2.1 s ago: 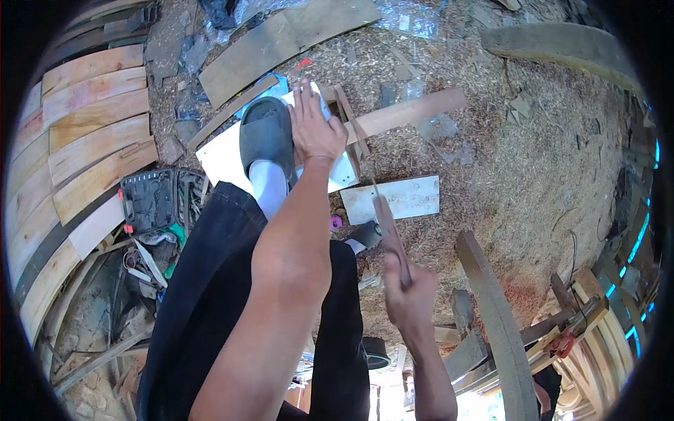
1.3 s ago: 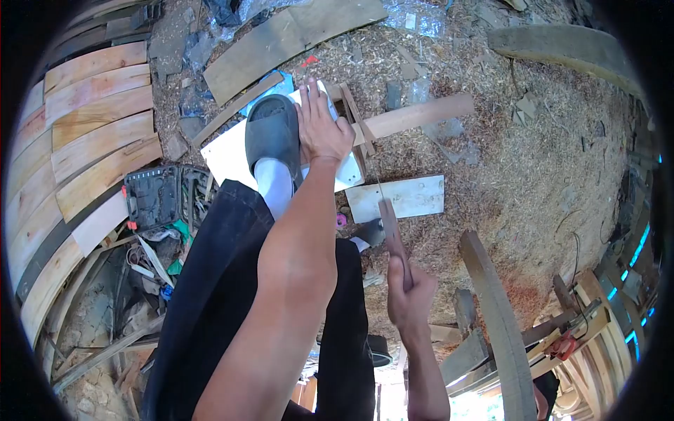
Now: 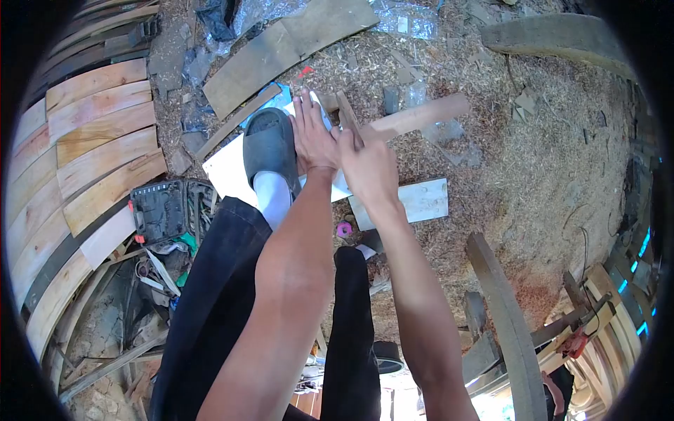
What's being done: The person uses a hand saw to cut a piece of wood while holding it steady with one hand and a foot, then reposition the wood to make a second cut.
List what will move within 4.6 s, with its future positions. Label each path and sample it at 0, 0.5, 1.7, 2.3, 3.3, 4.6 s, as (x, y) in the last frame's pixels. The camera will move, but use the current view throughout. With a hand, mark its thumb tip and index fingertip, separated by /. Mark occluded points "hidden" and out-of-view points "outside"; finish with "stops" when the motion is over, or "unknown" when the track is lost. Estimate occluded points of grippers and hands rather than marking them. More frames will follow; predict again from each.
hand saw with wooden handle: (347, 112) (361, 165) (359, 159) (365, 164) (377, 202) (345, 126)
right hand: (350, 136)/(357, 159) (377, 221)/(380, 247) (375, 205)/(376, 221) (385, 209)/(387, 231) (393, 272)/(392, 288) (354, 163)/(362, 184)

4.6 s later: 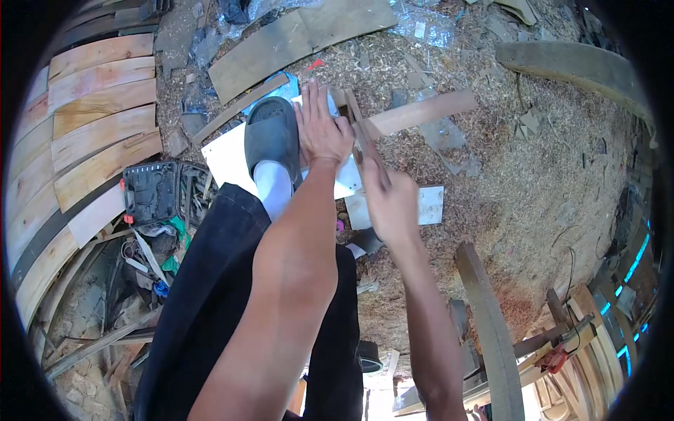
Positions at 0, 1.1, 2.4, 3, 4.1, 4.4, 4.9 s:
hand saw with wooden handle: (360, 126) (376, 181) (459, 339) (433, 395) (419, 372) (422, 389) (427, 418)
narrow wooden plank: (385, 123) (383, 122) (373, 137) stops
left hand: (340, 116)/(324, 87) (340, 118)/(319, 83) (419, 330)/(417, 310) unknown
right hand: (366, 165)/(369, 187) (382, 237)/(382, 250) (454, 362)/(439, 370) (432, 397)/(423, 399) (416, 377)/(410, 380) (406, 395)/(402, 397) outside/(414, 420)

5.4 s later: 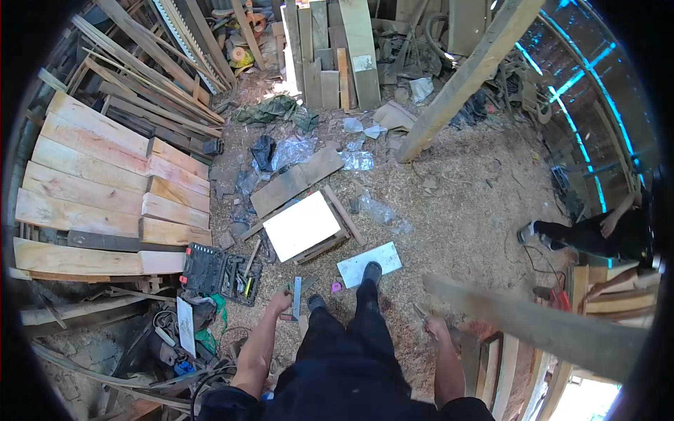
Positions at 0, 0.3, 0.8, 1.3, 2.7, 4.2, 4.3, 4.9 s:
hand saw with wooden handle: (420, 310) (415, 257) (384, 215) (377, 210) (406, 184) (344, 195) (344, 194) (342, 202)
narrow wooden plank: (344, 216) (344, 216) (344, 216) (348, 212) (365, 196) (333, 208) stops
left hand: (291, 295)/(291, 297) (333, 258)/(332, 259) (352, 229)/(350, 229) (349, 216)/(352, 211) (368, 203)/(370, 193) (333, 211)/(329, 203) (326, 203)/(323, 198) (325, 204)/(316, 195)
right hand: (424, 315)/(423, 323) (412, 265)/(413, 275) (380, 236)/(387, 237) (366, 237)/(374, 230) (405, 213)/(409, 206) (353, 211)/(353, 223) (351, 210)/(351, 223) (353, 218)/(355, 231)

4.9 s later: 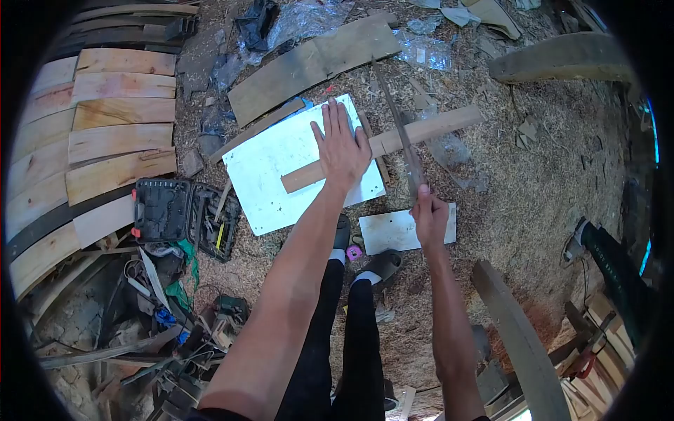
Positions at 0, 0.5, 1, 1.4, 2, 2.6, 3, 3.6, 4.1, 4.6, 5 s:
hand saw with wooden handle: (402, 135) (405, 131) (403, 131) (402, 129) (387, 164) (385, 160) (387, 162) (377, 139) (372, 124) (397, 121) (425, 134)
left hand: (359, 129)/(338, 104) (357, 130)/(339, 102) (358, 131)/(340, 103) (369, 133)/(345, 104) (369, 141)/(351, 106) (370, 140)/(351, 104) (370, 141)/(349, 105) (369, 139)/(351, 103) (370, 140)/(350, 104) (374, 138)/(349, 104) (360, 124)/(345, 104)
right hand: (424, 186)/(419, 215) (434, 182)/(426, 214) (433, 182)/(429, 213) (425, 183)/(419, 213) (403, 210)/(405, 229) (400, 209)/(401, 227) (398, 211)/(400, 229) (394, 195)/(396, 211) (391, 172)/(394, 190) (426, 173)/(418, 205) (433, 191)/(436, 200)

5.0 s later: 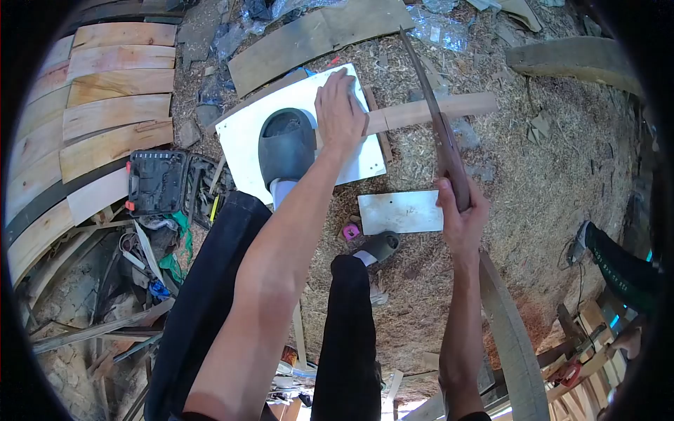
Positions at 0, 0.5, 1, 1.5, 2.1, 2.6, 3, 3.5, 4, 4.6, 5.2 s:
hand saw with wooden handle: (436, 114) (398, 141) (391, 150) (385, 119) (392, 146) (385, 121) (415, 122) (409, 136) (427, 137) (515, 181) (520, 49)
narrow wooden plank: (390, 118) (387, 119) (394, 115) (397, 114) (394, 116) (397, 117) (393, 120) (394, 119) (397, 119) (416, 26) (355, 66)
left hand: (365, 98)/(349, 75) (372, 116)/(355, 85) (379, 119)/(357, 82) (376, 121)/(358, 81) (378, 118)/(358, 80) (377, 120)/(357, 83) (379, 115)/(355, 82) (382, 112)/(356, 84) (392, 138)/(386, 106) (456, 37)/(412, 20) (338, 58)/(378, 66)
right hand: (440, 178)/(443, 188) (412, 199)/(404, 220) (402, 198)/(399, 211) (396, 182)/(397, 196) (401, 198)/(399, 208) (398, 173)/(400, 192) (433, 178)/(418, 208) (426, 207)/(413, 237) (437, 207)/(423, 232) (478, 181)/(484, 173) (448, 142)/(475, 138)

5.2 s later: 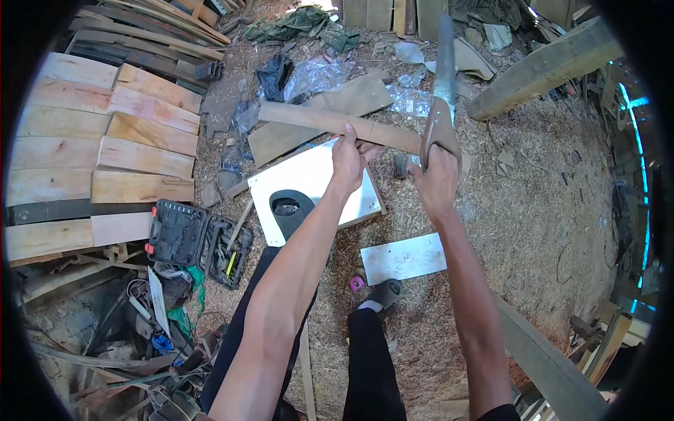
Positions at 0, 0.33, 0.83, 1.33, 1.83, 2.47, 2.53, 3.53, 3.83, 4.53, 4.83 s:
hand saw with wooden handle: (443, 97) (413, 113) (419, 135) (427, 185) (410, 178) (396, 204) (394, 199) (393, 188) (386, 180) (396, 202) (399, 206)
narrow wooden plank: (356, 127) (362, 159) (384, 183) (391, 180) (393, 179) (394, 179) (395, 178) (396, 174) (393, 176) (391, 169) (390, 167)
left hand: (347, 123)/(368, 128) (349, 156)/(369, 158) (377, 198)/(378, 174) (383, 185)/(376, 166) (384, 183)/(374, 173) (383, 187)/(375, 175) (381, 187)/(374, 174) (377, 163)/(368, 151) (370, 158)/(353, 144) stops
right hand: (414, 166)/(429, 157) (416, 178)/(421, 168) (433, 185)/(431, 182) (426, 216)/(425, 223) (420, 218)/(413, 239) (404, 236)/(399, 247) (402, 231)/(398, 242) (399, 210)/(400, 230) (389, 216)/(390, 232) (408, 236)/(407, 256) (411, 234)/(412, 255)

